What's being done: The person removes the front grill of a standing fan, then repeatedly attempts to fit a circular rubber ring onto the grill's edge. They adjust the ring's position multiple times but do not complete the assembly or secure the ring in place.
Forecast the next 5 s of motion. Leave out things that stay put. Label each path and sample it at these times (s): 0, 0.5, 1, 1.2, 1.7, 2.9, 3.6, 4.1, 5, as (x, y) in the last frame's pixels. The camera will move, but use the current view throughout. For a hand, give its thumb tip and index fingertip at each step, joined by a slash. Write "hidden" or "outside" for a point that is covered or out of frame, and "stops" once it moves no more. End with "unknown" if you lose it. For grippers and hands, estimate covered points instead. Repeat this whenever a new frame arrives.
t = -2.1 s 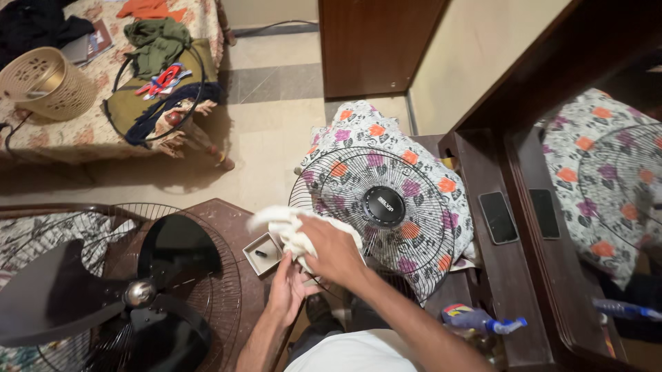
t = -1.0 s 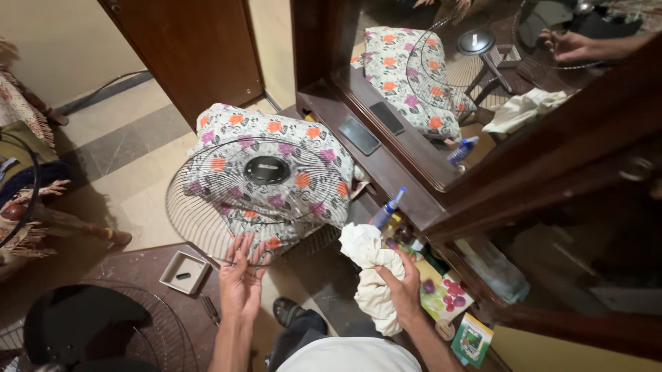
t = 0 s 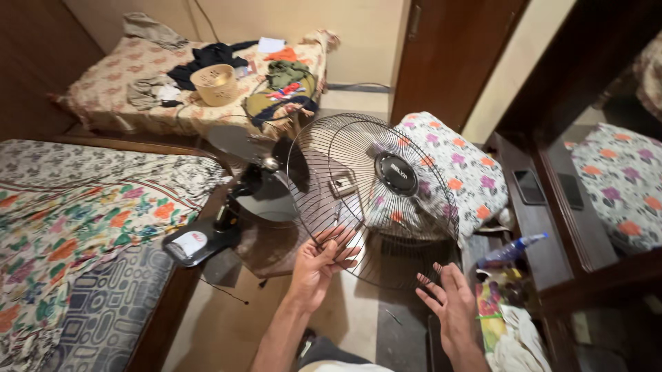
black wire front fan grill: (372, 198) (268, 185) (263, 171) (265, 171) (269, 171) (268, 169) (269, 164) (269, 172) (269, 171)
left hand: (333, 242)/(341, 230) (215, 211)/(227, 202) (216, 190)/(226, 186) (222, 184)/(230, 181) (230, 182)/(234, 182) (216, 181)/(198, 168) (234, 140)/(221, 124) (257, 129)/(235, 114) (251, 126)/(236, 122)
right hand: (449, 270)/(444, 264) (319, 248)/(343, 239) (298, 241)/(324, 224) (297, 230)/(319, 214) (297, 228)/(318, 212) (286, 228)/(306, 219) (288, 215)/(306, 220) (308, 203)/(320, 215) (298, 201)/(322, 199)

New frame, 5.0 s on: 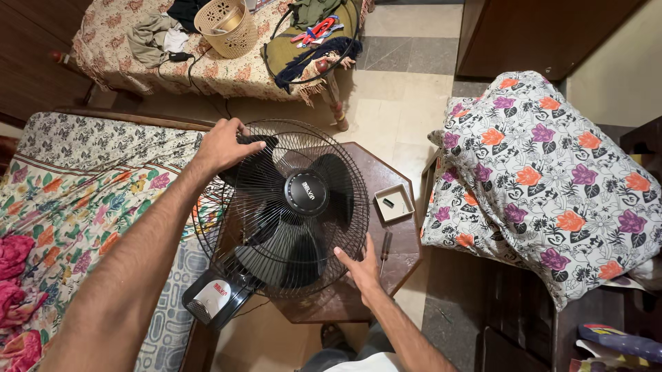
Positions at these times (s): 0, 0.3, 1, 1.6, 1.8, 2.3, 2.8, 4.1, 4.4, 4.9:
black wire front fan grill: (295, 205) (296, 207) (302, 208) (352, 173) stops
black rubber rim ring: (312, 39) (312, 39) (312, 39) (312, 39) (312, 39) (312, 39) (312, 39) (312, 39) (312, 39) (300, 23)
left hand: (263, 145)/(242, 136) (260, 143)/(239, 134) (240, 197)/(210, 162) (137, 289)/(108, 257) (92, 331)/(78, 293) (104, 326)/(95, 293) (136, 262)/(128, 236) (266, 118)/(272, 108) (298, 85)/(300, 72) (299, 65)/(301, 65)
right hand: (336, 251)/(369, 233) (340, 253)/(368, 236) (330, 246)/(371, 223) (184, 269)/(194, 228) (123, 306)/(143, 261) (107, 299)/(128, 266) (148, 231)/(165, 210) (294, 117)/(304, 114) (309, 114)/(318, 114) (319, 119)/(326, 121)

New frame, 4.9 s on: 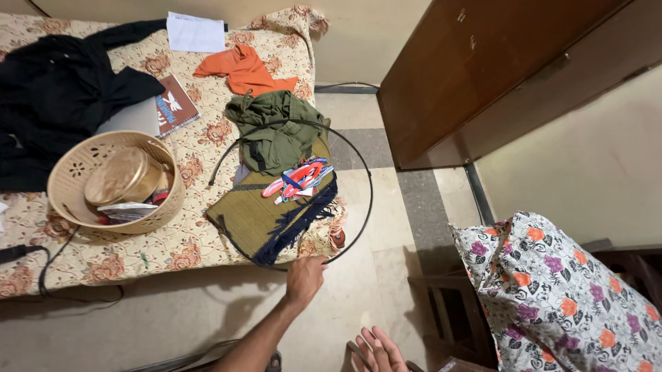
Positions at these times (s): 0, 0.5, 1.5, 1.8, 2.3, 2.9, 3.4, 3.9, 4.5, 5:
black rubber rim ring: (292, 193) (320, 228) outside outside outside outside outside outside outside outside
left hand: (323, 264)/(324, 262) (356, 323)/(359, 310) (430, 337)/(399, 255) (458, 334)/(482, 263) outside outside (499, 368)/(504, 371) (477, 361)/(480, 364) (478, 361)/(477, 362) outside/(461, 369)
right hand: (380, 342)/(376, 331) (397, 306)/(399, 286) unknown

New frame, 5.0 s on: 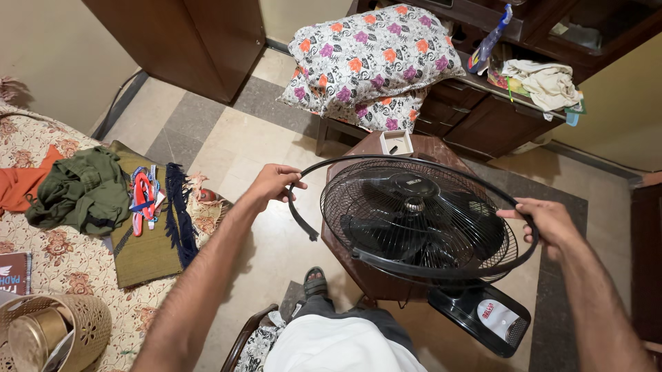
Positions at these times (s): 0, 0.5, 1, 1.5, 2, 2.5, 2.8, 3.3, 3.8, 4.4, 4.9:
black wire front fan grill: (416, 212) (416, 212) (416, 212) (428, 230) (443, 242) (484, 274) (500, 287) (504, 269) (515, 271) (505, 274) (494, 275)
black rubber rim ring: (412, 214) (415, 221) (419, 234) (407, 239) (408, 252) (421, 263) (427, 269) (432, 258) (441, 252) (440, 247) (431, 242)
black fan body with blades: (418, 229) (418, 229) (418, 229) (418, 229) (425, 256) (455, 282) (461, 288) (462, 273) (475, 278) (469, 281) (450, 276)
left hand: (296, 176)/(301, 173) (306, 187)/(309, 181) (324, 201)/(326, 195) (346, 203)/(321, 196) (337, 220)/(312, 207) (358, 229)/(329, 202) (377, 246)/(340, 207) (390, 247)/(345, 205) (405, 254)/(353, 207) (398, 252)/(334, 208) (390, 244)/(338, 198)
right hand: (523, 207)/(517, 202) (525, 218)/(520, 207) (528, 227)/(524, 219) (502, 237)/(500, 238) (513, 257)/(509, 248) (525, 288)/(516, 273) (526, 293)/(515, 276) (516, 220)/(503, 216) (495, 188)/(495, 190) (473, 178)/(473, 166) (470, 176)/(471, 173)

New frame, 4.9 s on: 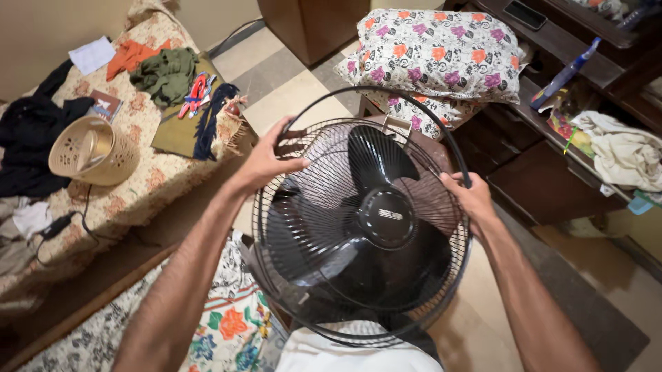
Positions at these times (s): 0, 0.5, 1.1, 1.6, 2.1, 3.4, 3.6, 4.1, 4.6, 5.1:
black wire front fan grill: (367, 225) (368, 232) (370, 234) (367, 235) (367, 236) (374, 232) (377, 230) (381, 226) (375, 222) (370, 221)
black rubber rim ring: (364, 207) (364, 218) (372, 227) (370, 231) (369, 232) (375, 228) (380, 225) (379, 216) (371, 213) (368, 211)
left hand: (308, 168)/(294, 118) (293, 152)/(296, 128) (289, 158)/(293, 150) (299, 172)/(285, 156) (301, 167)/(292, 151) (285, 159)/(281, 149) (285, 162)/(281, 150) (296, 168)/(287, 156) (307, 192)/(279, 153) (305, 188)/(279, 149)
right hand: (443, 177)/(450, 179) (452, 188)/(464, 191) (458, 183)/(479, 186) (452, 183)/(471, 184) (453, 186)/(472, 192) (468, 172)/(470, 165) (469, 170)/(470, 163) (469, 169)/(470, 171) (452, 174)/(456, 164) (446, 170)/(453, 168)

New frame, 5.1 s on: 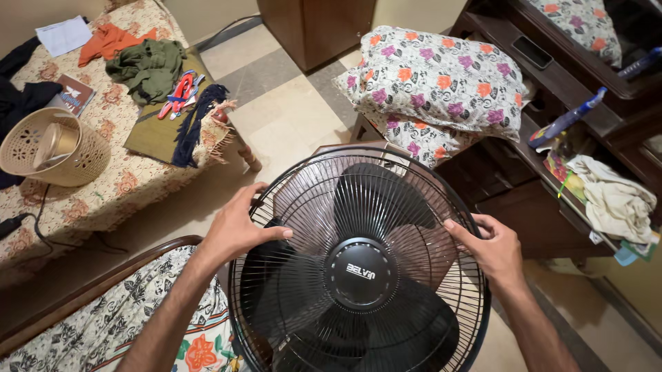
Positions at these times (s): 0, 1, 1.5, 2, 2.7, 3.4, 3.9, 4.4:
black wire front fan grill: (360, 273) (346, 271) (342, 271) (340, 272) (339, 275) (345, 278) stops
black rubber rim ring: (359, 267) (348, 265) (346, 266) (346, 269) (341, 272) (357, 275) (372, 278) (357, 274)
left hand: (288, 236)/(260, 184) (281, 223)/(259, 169) (278, 218)/(254, 169) (273, 202)/(250, 169) (263, 175)/(262, 163) (268, 176)/(268, 167) (263, 176)/(262, 168) (259, 192)/(262, 178)
right hand: (450, 225)/(457, 220) (444, 226)/(450, 225) (442, 229)/(454, 227) (441, 230)/(450, 231) (459, 218)/(459, 215) (466, 202)/(463, 199) (470, 199)/(466, 198) (449, 212)/(453, 209)

